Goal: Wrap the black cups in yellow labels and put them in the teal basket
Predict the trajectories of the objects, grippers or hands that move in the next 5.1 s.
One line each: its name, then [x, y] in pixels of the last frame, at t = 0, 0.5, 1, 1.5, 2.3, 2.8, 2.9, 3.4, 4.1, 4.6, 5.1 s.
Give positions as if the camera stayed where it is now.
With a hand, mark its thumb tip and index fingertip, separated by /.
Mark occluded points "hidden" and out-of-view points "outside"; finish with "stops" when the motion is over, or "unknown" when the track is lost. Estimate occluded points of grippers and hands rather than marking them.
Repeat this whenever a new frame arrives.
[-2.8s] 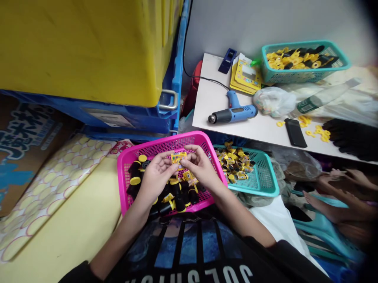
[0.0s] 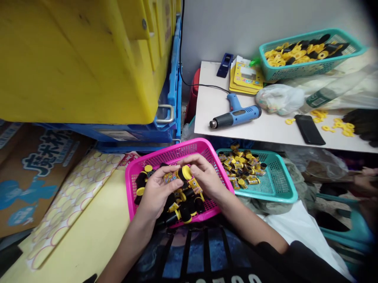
yellow printed label sleeve: hidden hidden hidden hidden [188, 174] [177, 170] [175, 172] [158, 171] [173, 175] [171, 179] [172, 182]
black cup with yellow lid: hidden hidden hidden hidden hidden hidden hidden hidden [182, 172] [180, 177] [178, 181]
left hand: [183, 180]/[177, 169] [188, 187]/[184, 175] [171, 168]/[173, 158] [158, 172]/[160, 167] [181, 179]/[179, 166] [177, 172]/[170, 160] [170, 169]/[167, 163] [153, 170]/[152, 168] [169, 173]/[168, 170] [178, 183]/[175, 172] [181, 184]/[178, 175]
right hand: [191, 169]/[183, 165] [189, 178]/[179, 174] [239, 162]/[243, 153] [192, 174]/[189, 175] [183, 189]/[183, 191] [175, 170]/[184, 177] [179, 162]/[180, 175] [183, 192]/[180, 186] [184, 173]/[186, 167] [185, 169]/[176, 168] [185, 170]/[176, 174]

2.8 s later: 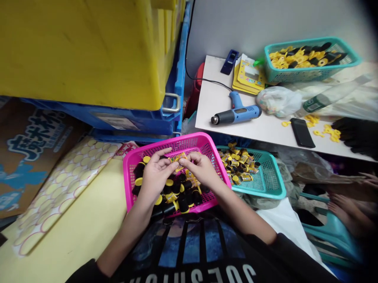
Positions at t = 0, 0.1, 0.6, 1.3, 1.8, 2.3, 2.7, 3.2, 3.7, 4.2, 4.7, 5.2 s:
yellow printed label sleeve: [179, 160] [177, 162] [159, 161] [175, 165] [174, 169] [175, 172] [181, 168] hidden hidden hidden hidden hidden
black cup with yellow lid: hidden hidden hidden [185, 163] [183, 167] [180, 172] [187, 168] hidden hidden hidden hidden hidden
black cup with yellow lid: hidden hidden hidden hidden hidden hidden hidden hidden [200, 167] [202, 175] [175, 164] [202, 163]
left hand: [179, 162]/[172, 151] [173, 159]/[169, 154] [155, 159]/[153, 157] [172, 163]/[169, 160] [181, 173]/[178, 162] [184, 174]/[180, 166] [183, 167]/[184, 162] [176, 164]/[180, 161] [201, 172]/[198, 164] [198, 169]/[198, 167] [183, 170]/[181, 162] [206, 162]/[201, 146]
right hand: [178, 160]/[186, 168] [182, 153]/[182, 166] [182, 183]/[179, 178] [187, 163]/[188, 158] [190, 159]/[179, 159] [188, 161]/[178, 165] [186, 176]/[188, 163] [200, 183]/[198, 177] [201, 176]/[197, 157] [204, 181]/[197, 166] [203, 156]/[194, 153] [203, 167]/[194, 160]

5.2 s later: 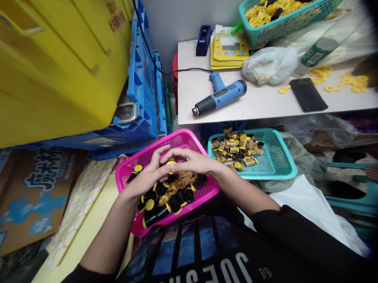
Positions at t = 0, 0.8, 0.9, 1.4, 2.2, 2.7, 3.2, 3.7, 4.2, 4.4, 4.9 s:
black cup with yellow lid: [171, 167] [179, 167] [183, 164] [214, 154] [160, 175] [150, 178] [150, 178] [149, 181] [137, 182] [138, 171] [142, 180]
yellow printed label sleeve: hidden hidden hidden hidden [145, 175] [135, 178] [137, 179] [133, 183] [133, 182] [131, 181] [138, 183]
left hand: [172, 166]/[171, 148] [182, 164]/[176, 143] [177, 152]/[176, 141] [182, 167]/[183, 169] [143, 178]/[139, 165] [127, 176]/[130, 171] [136, 184]/[136, 170] [133, 184]/[136, 179] [127, 182]/[132, 179] [125, 184]/[134, 178] [134, 186]/[138, 178]
right hand: [169, 171]/[162, 166] [176, 175]/[170, 166] [176, 174]/[173, 161] [216, 154]/[209, 151] [146, 175]/[154, 181] [135, 180]/[145, 176] [134, 180]/[148, 184] [136, 182]/[146, 185] [136, 178]/[138, 176] [136, 176]/[142, 164] [139, 179]/[147, 175]

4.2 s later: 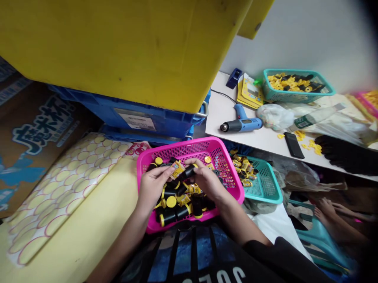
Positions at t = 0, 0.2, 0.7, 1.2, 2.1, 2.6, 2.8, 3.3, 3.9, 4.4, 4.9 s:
black cup with yellow lid: [189, 171] [199, 160] [197, 171] [200, 171] [216, 170] hidden hidden hidden hidden hidden hidden
yellow printed label sleeve: [177, 170] [178, 169] [185, 173] [195, 173] [211, 169] hidden hidden hidden hidden hidden hidden
yellow printed label sleeve: hidden hidden hidden hidden hidden hidden hidden [206, 170] [200, 156] [184, 155] [183, 157]
black cup with yellow lid: hidden hidden hidden hidden hidden hidden hidden hidden hidden [182, 175] [204, 163]
left hand: [175, 168]/[173, 167] [177, 170]/[176, 167] [184, 174]/[183, 168] [196, 171]/[195, 165] [214, 168]/[209, 162] [197, 162]/[196, 160] [193, 165]/[195, 163] [208, 171]/[202, 163] [203, 160]/[193, 150] [183, 155]/[176, 152] [182, 156]/[177, 155]
right hand: [192, 166]/[187, 166] [203, 164]/[201, 155] [200, 168]/[197, 167] [203, 179]/[202, 166] [224, 172]/[211, 160] [232, 168]/[231, 165] [202, 170]/[200, 169] [208, 175]/[208, 178] [204, 155]/[206, 163] [185, 182]/[179, 177] [201, 156]/[197, 158]

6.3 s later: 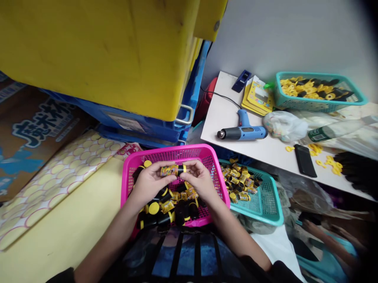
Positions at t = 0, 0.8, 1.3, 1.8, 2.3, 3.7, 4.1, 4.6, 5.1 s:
yellow printed label sleeve: [169, 171] [173, 176] [183, 178] hidden hidden hidden hidden hidden hidden
black cup with yellow lid: [179, 169] [180, 178] [189, 182] hidden hidden hidden hidden hidden hidden
yellow printed label sleeve: hidden hidden hidden hidden hidden [178, 159] [172, 161] [169, 165] [168, 169]
left hand: [178, 176]/[175, 166] [179, 180]/[179, 171] [185, 179]/[187, 172] [179, 173]/[181, 170] [175, 176]/[178, 172] [170, 164]/[170, 161] [171, 165]/[169, 158] [168, 167]/[165, 157] [165, 168]/[162, 167]
right hand: [179, 176]/[184, 167] [191, 179]/[183, 168] [189, 184]/[186, 172] [217, 181]/[217, 179] [185, 169]/[187, 174] [180, 159]/[179, 161] [174, 160]/[177, 164] [181, 163]/[177, 167] [176, 171]/[174, 167]

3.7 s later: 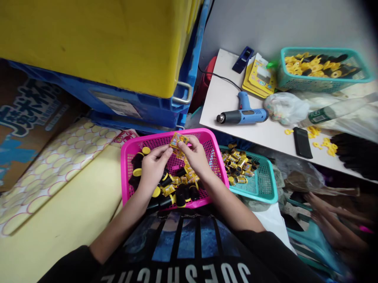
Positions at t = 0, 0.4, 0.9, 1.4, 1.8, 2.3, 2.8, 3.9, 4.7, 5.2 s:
yellow printed label sleeve: [177, 142] [171, 144] [168, 148] [167, 153] [166, 155] [171, 159] [173, 158] [172, 170] [173, 176] [176, 178]
black cup with yellow lid: hidden hidden hidden hidden [185, 156] [185, 155] [182, 157] [179, 171] [180, 177] [181, 179]
left hand: [169, 147]/[169, 145] [170, 148]/[167, 142] [167, 150]/[163, 141] [164, 151]/[161, 151] [161, 156]/[158, 156] [169, 160]/[166, 155] [170, 157]/[167, 153] [183, 176]/[181, 166] [182, 185]/[182, 176] [186, 184]/[187, 173]
right hand: [179, 142]/[178, 145] [173, 142]/[176, 147] [180, 145]/[176, 151] [175, 155]/[173, 152] [187, 161]/[184, 154] [189, 155]/[188, 151] [184, 152]/[185, 155] [195, 163]/[181, 161] [184, 181]/[176, 160] [186, 181]/[171, 166]

